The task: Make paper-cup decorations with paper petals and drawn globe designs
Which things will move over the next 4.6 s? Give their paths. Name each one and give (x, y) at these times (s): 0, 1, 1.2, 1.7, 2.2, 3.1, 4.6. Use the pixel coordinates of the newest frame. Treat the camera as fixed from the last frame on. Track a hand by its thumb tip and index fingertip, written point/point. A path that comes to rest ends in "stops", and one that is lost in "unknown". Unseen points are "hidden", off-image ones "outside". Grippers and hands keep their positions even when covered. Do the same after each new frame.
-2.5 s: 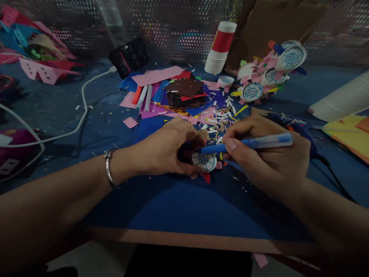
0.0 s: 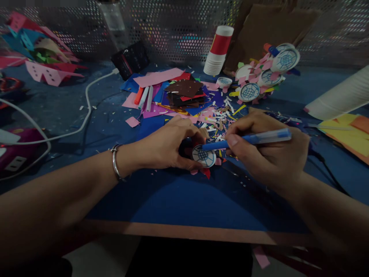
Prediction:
blue marker pen: (248, 141) (254, 139) (255, 139) (256, 141) (258, 141) (265, 142) (266, 148)
right hand: (227, 137)/(228, 145) (233, 137)/(234, 144) (233, 137)/(236, 144) (233, 138)/(235, 145) (236, 138)/(237, 146) (239, 138)/(239, 147) (239, 146)/(242, 156)

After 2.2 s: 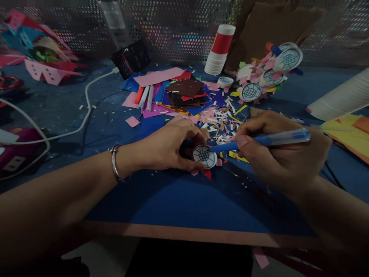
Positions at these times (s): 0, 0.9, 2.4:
blue marker pen: (261, 142) (268, 143) (269, 150)
right hand: (238, 139)/(239, 148) (241, 139)/(241, 148) (241, 147)/(244, 158)

